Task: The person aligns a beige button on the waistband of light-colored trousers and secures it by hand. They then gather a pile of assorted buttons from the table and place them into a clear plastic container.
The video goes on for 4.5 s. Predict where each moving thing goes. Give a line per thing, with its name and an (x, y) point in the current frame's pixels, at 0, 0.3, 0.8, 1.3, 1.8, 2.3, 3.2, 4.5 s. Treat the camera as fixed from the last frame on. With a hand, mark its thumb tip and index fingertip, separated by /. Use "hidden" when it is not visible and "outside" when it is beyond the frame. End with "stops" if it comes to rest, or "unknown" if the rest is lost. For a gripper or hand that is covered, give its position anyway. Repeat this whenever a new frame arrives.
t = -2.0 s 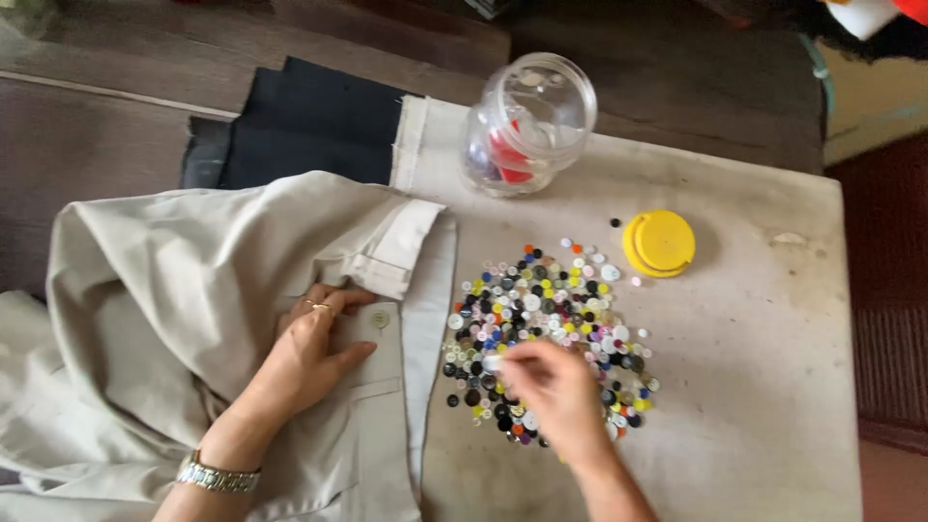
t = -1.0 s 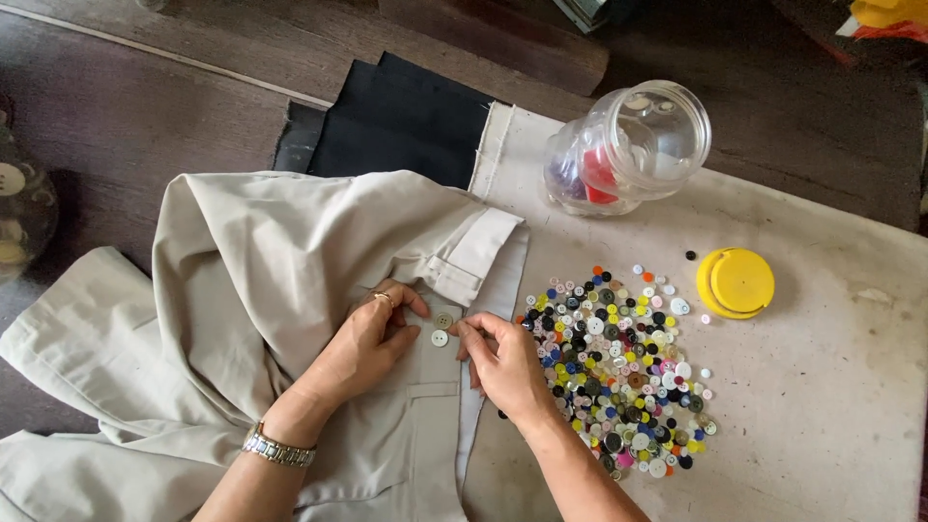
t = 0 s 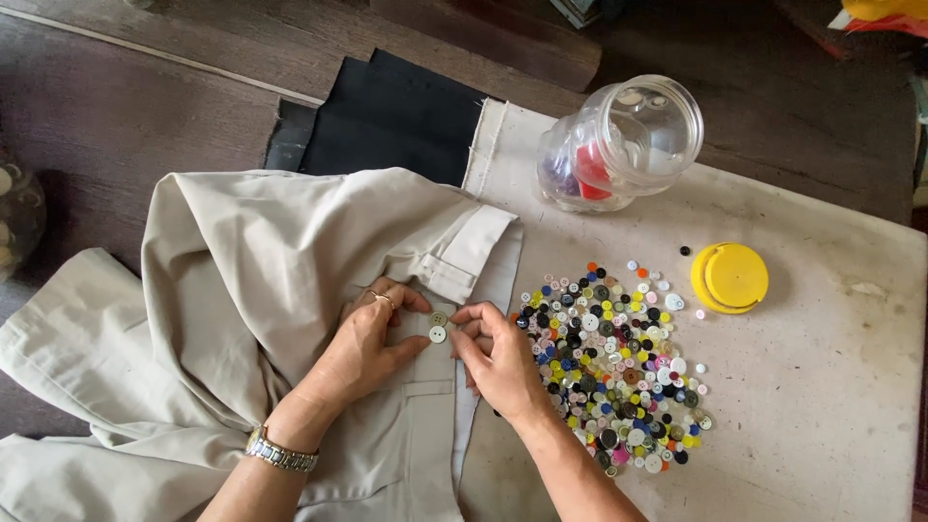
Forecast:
beige trousers: (283, 334) (283, 334) (283, 334) (302, 312) (316, 311) (332, 298) (339, 291) (336, 300)
cream button: (436, 334) (436, 334) (447, 368) (476, 337) (504, 308) stops
left hand: (424, 346)/(423, 309) (426, 344)/(430, 311) (420, 330)/(425, 309) (423, 347)/(410, 347) (425, 346)/(421, 360) (404, 343)/(400, 352) (405, 385)/(380, 400) (406, 381)/(429, 373)
right hand: (452, 334)/(451, 322) (435, 345)/(444, 332) (446, 370)/(460, 374) (470, 336)/(472, 335) (451, 342)/(449, 364) (451, 354)/(442, 343) (446, 360)/(441, 360) (447, 370)/(443, 367)

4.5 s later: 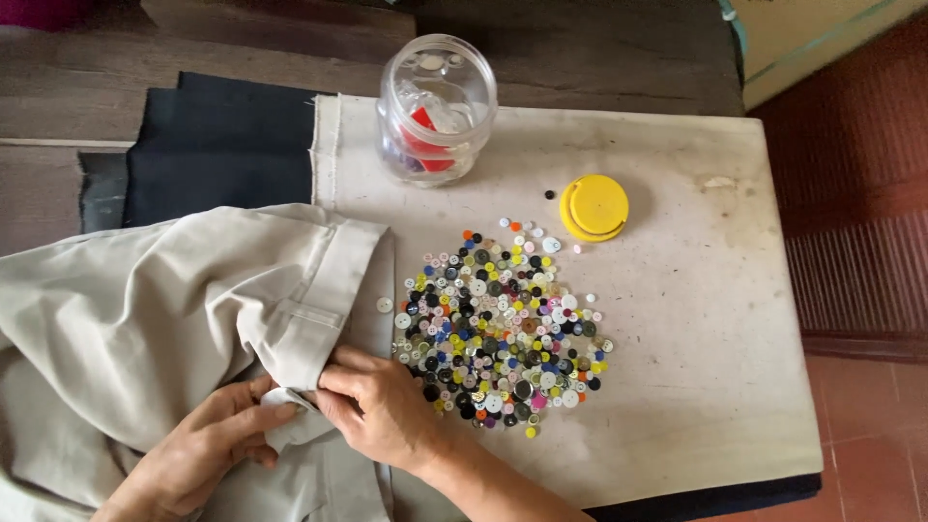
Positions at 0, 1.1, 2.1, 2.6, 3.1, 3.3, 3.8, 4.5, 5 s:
beige trousers: (181, 355) (178, 365) (155, 405) (151, 421) (143, 434) (147, 436) (145, 444) (133, 445) (146, 440)
cream button: (384, 304) (387, 297) (391, 370) (403, 380) (440, 359) (438, 349) hidden hidden hidden
left hand: (292, 411)/(321, 394) (303, 363)/(333, 305) (262, 411)/(298, 388) (257, 496)/(290, 483) (290, 517)/(311, 502) outside/(310, 506) outside outside/(222, 512) outside/(216, 519)
right hand: (309, 390)/(309, 388) (387, 308)/(391, 292) (391, 372)/(385, 368) (404, 382)/(393, 372) (447, 367)/(438, 354) (448, 357)/(441, 344) (381, 423)/(371, 417) (331, 474)/(328, 462) (315, 506)/(320, 489)

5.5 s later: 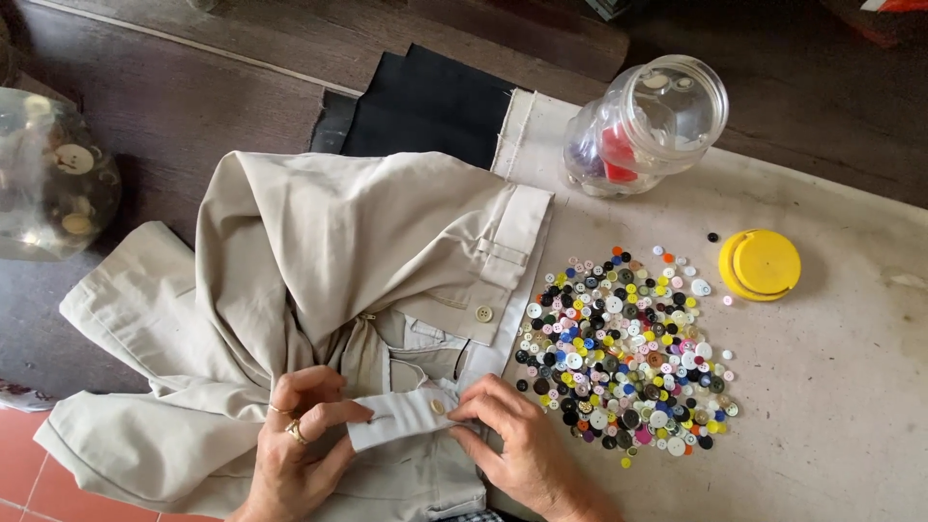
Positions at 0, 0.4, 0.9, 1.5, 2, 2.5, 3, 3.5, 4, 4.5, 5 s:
beige trousers: (319, 331) (324, 319) (334, 307) (341, 300) (350, 297) (341, 296) (325, 314) (325, 304) (353, 284) (359, 281) (396, 272)
cream button: hidden hidden hidden hidden hidden (566, 364) (471, 363) (443, 371) (443, 376) (427, 389) (493, 381)
left hand: (355, 425)/(365, 414) (415, 396)/(422, 387) (447, 393)/(438, 392) (439, 355)/(449, 332) (440, 361)/(448, 334) (436, 376)/(427, 375) (448, 398)/(440, 385) (438, 383)/(445, 367) (428, 385)/(430, 364) (426, 402)/(429, 374) (427, 391)/(432, 386)
right hand: (449, 429)/(455, 420) (464, 430)/(467, 418) (630, 366)/(626, 359) (652, 386)/(646, 378) (601, 408)/(602, 398) (561, 369)/(573, 367) (474, 373)/(463, 353) (445, 377)/(452, 372) (444, 375)/(450, 381) (474, 352)/(456, 354) (445, 389)/(439, 378)

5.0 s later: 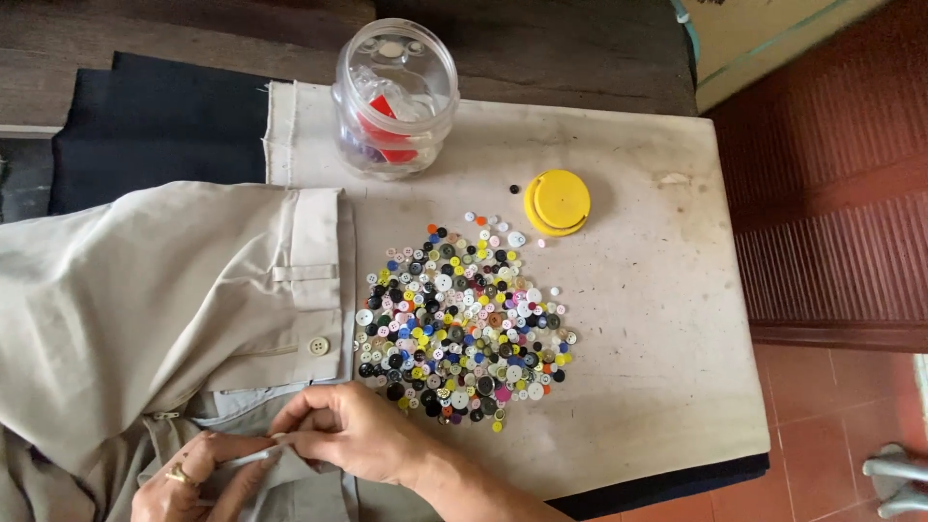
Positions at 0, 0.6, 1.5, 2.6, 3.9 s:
beige trousers: (174, 341) (190, 345) (142, 364) (82, 417) (76, 424)
cream button: (344, 411) (423, 367) hidden hidden hidden
brown button: (496, 319) (496, 319) (497, 323) (284, 419) hidden
left hand: (267, 456)/(270, 448) (236, 388)/(253, 386) (244, 392)/(229, 434) (244, 415)/(256, 456) (284, 430)/(283, 438)
right hand: (283, 447)/(274, 437) (439, 390)/(437, 371) (493, 330)/(500, 318) (290, 423)/(280, 417) (282, 429)/(287, 436)

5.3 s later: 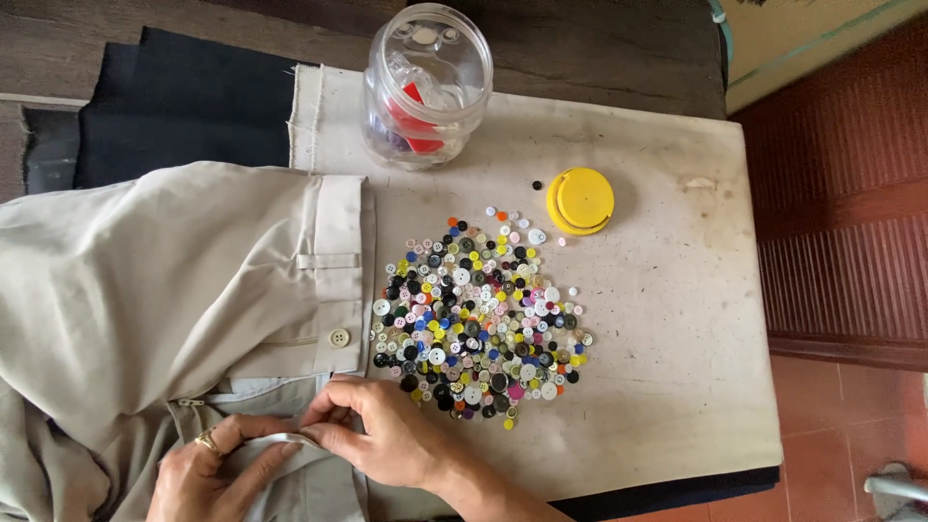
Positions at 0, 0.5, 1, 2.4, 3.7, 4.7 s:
beige trousers: (181, 334) (178, 331) (186, 333) (154, 345) (151, 343) (158, 334)
white button: (548, 390) (548, 389) (547, 389) hidden (303, 424) (514, 340)
left hand: (290, 450)/(285, 434) (286, 427)/(278, 405) (292, 416)/(285, 423) (281, 424)/(293, 414) (290, 447)/(289, 427) (196, 365)/(195, 377)
right hand: (304, 432)/(305, 430) (510, 355)/(509, 346) (545, 403)/(549, 379) (298, 410)/(314, 430) (305, 424)/(291, 417) (523, 348)/(519, 327)

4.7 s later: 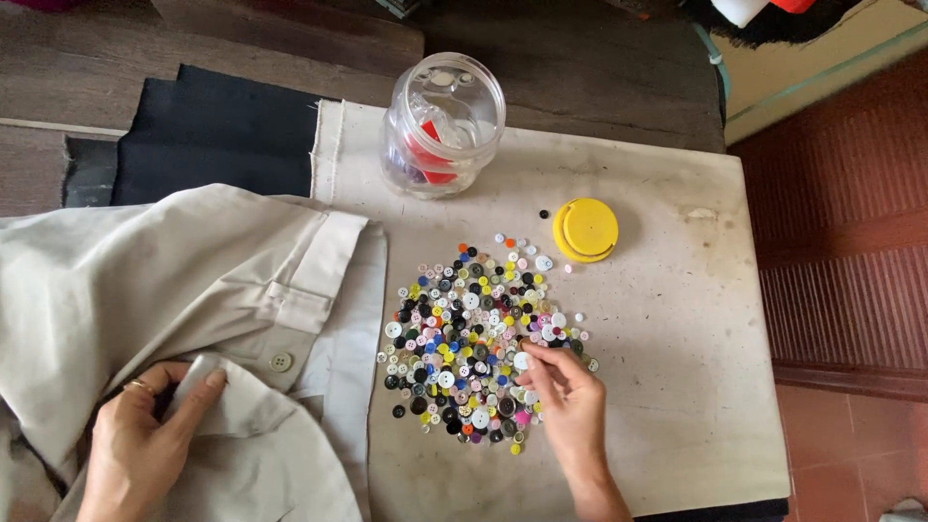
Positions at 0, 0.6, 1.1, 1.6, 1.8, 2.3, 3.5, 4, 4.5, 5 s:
beige trousers: (181, 348) (147, 379) (109, 419) (68, 453) (73, 452) (82, 442) (137, 377) (156, 370) (187, 346) (207, 346)
white button: (522, 361) (531, 381) (531, 379) (524, 379) (523, 380) (527, 381) (511, 385) (516, 388) hidden hidden
left hand: (215, 379)/(213, 391) (250, 393)/(195, 444) outside (217, 506)/(247, 492) (220, 441)/(256, 398) (226, 332)/(230, 349) (280, 398)/(288, 379) (237, 491)/(259, 436) (214, 466)/(226, 439) (289, 346)/(285, 369)
right hand: (530, 369)/(526, 348) (537, 382)/(533, 370) (536, 379)/(531, 368) (531, 378)/(525, 367) (530, 378)/(524, 366) (533, 378)/(529, 366) (517, 390)/(512, 376) (523, 393)/(515, 374) (548, 387)/(544, 369) (542, 354)/(571, 315)

